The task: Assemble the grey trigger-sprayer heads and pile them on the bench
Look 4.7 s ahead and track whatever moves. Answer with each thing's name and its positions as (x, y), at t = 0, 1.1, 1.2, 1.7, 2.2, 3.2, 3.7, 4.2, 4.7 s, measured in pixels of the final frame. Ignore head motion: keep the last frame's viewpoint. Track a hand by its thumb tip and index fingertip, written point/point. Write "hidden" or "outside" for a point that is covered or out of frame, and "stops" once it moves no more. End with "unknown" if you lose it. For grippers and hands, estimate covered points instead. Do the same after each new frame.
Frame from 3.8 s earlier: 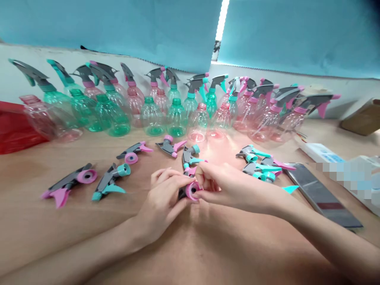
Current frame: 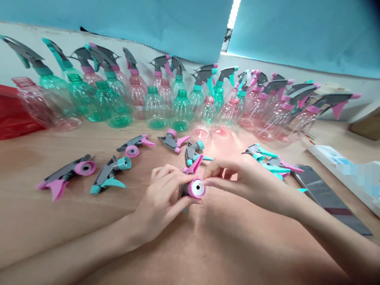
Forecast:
grey sprayer head with pink trigger: (190, 186) (190, 188) (190, 189) (191, 189) (190, 187) (192, 189) (206, 184) (302, 173) (285, 210)
left hand: (199, 196)/(199, 181) (199, 198)/(199, 186) (199, 200)/(198, 187) (202, 199)/(200, 187) (199, 198)/(200, 182) (193, 196)/(196, 180) (201, 208)/(201, 187) (214, 201)/(222, 197) (256, 195)/(263, 194)
right hand: (204, 183)/(206, 187) (204, 196)/(194, 191) (201, 197)/(195, 194) (213, 192)/(208, 195) (202, 191)/(197, 191) (198, 213)/(201, 183) (216, 195)/(210, 182) (314, 184)/(312, 173) (281, 224)/(286, 218)

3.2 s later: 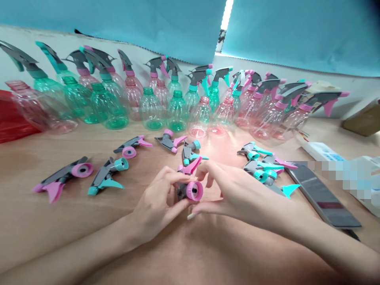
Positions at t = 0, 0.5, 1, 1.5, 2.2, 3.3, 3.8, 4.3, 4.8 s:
grey sprayer head with pink trigger: (188, 188) (204, 183) (301, 171) (286, 208) (288, 197) stops
grey sprayer head with teal trigger: (105, 173) (105, 173) (105, 173) (105, 173) (105, 173) (107, 173) (118, 188) (159, 190) (168, 186)
small white ring gasket: hidden hidden hidden hidden hidden hidden (129, 181) (154, 181) (177, 182)
left hand: (189, 195)/(192, 179) (197, 205)/(197, 185) (210, 199)/(217, 195) (250, 192)/(257, 191) (249, 185)/(253, 183) (121, 175)/(118, 164) (128, 187)/(129, 175) (172, 191)/(173, 180) (175, 187)/(179, 176)
right hand: (193, 210)/(197, 181) (210, 192)/(205, 180) (305, 180)/(303, 169) (275, 219)/(280, 213) (271, 199)/(277, 192) (141, 188)/(143, 186) (139, 181)/(139, 182) (179, 185)/(173, 189) (183, 181)/(191, 173)

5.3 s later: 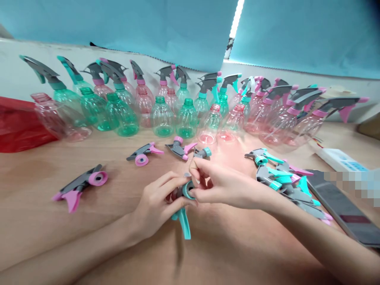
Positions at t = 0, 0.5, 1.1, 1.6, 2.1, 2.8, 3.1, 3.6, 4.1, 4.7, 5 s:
grey sprayer head with teal trigger: (183, 195) (181, 194) (180, 197) (182, 195) (183, 197) (181, 197) (181, 193) (176, 190) (172, 188) stops
small white ring gasket: hidden hidden hidden (190, 192) (190, 191) (191, 190) (191, 190) (186, 185) (182, 183) stops
left hand: (191, 196)/(192, 186) (189, 195)/(190, 183) (188, 195)/(189, 188) (192, 200)/(192, 186) (184, 196)/(190, 190) (188, 197)/(191, 186) (191, 197)/(191, 187) (189, 192)/(187, 178) (185, 190)/(185, 176) stops
right hand: (196, 198)/(201, 185) (193, 198)/(202, 182) (193, 200)/(198, 188) (194, 196)/(201, 183) (195, 201)/(201, 192) (195, 198)/(203, 187) (193, 196)/(198, 183) (202, 198)/(199, 211) (193, 186)/(179, 189) (190, 183)/(178, 181) (189, 185)/(181, 179)

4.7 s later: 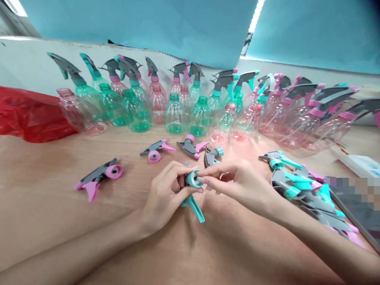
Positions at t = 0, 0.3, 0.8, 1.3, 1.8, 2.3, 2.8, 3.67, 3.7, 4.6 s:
grey sprayer head with teal trigger: (189, 184) (188, 185) (189, 186) (191, 188) (195, 190) (186, 180) (186, 187) stops
small white ring gasket: (196, 179) (195, 179) (197, 180) (198, 183) (202, 187) (210, 176) (195, 180) stops
left hand: (198, 186)/(197, 172) (197, 186)/(197, 172) (197, 185)/(198, 172) (200, 188)/(200, 178) (203, 192)/(204, 181) (197, 183)/(195, 169) (199, 189)/(197, 173) (200, 190)/(198, 174) stops
right hand: (205, 181)/(192, 179) (203, 183)/(195, 177) (202, 185)/(198, 181) (203, 186)/(199, 187) (206, 184)/(205, 191) (219, 174)/(217, 179) (207, 181)/(207, 185) (209, 185)/(202, 186) (209, 184)/(202, 185) (204, 188)/(202, 184)

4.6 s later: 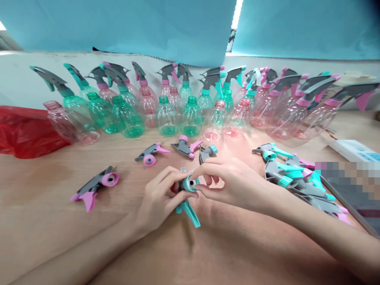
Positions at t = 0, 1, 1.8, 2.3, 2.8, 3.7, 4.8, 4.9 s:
grey sprayer head with teal trigger: (185, 188) (186, 189) (187, 189) (237, 194) (289, 204) stops
grey sprayer head with pink trigger: (95, 184) (95, 184) (95, 184) (95, 184) (95, 184) (102, 193) (206, 204) (205, 202)
small white ring gasket: (192, 183) (192, 183) (192, 184) (226, 199) (280, 224) stops
small white ring gasket: hidden hidden hidden hidden hidden (114, 184) (211, 196) (210, 196)
left hand: (195, 191)/(193, 176) (193, 189)/(195, 176) (194, 189)/(198, 178) (258, 189)/(250, 183) (268, 169)/(265, 167) (117, 191)/(120, 175) (221, 209)/(215, 190) (218, 206)/(213, 189)
right hand: (198, 188)/(197, 184) (203, 185)/(196, 181) (203, 186)/(198, 186) (267, 180)/(252, 168) unknown

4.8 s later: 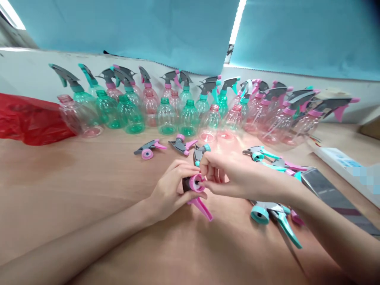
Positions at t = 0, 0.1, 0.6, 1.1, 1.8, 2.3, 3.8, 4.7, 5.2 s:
small white ring gasket: (198, 183) (196, 181) (196, 181) hidden hidden (206, 165) (199, 190) (198, 189) (197, 184)
left hand: (206, 195)/(201, 177) (203, 192)/(199, 177) (199, 189)/(199, 179) (195, 185)/(197, 184) (196, 185)/(197, 182) (203, 192)/(197, 174) (210, 205)/(201, 183) (209, 205)/(203, 181) (208, 201)/(200, 180)
right hand: (206, 187)/(208, 183) (204, 190)/(206, 185) (200, 187)/(209, 181) (206, 189)/(209, 186) (206, 185)/(198, 180) (213, 170)/(207, 166) (210, 190)/(207, 192) (209, 187)/(203, 199) (204, 184)/(202, 190)

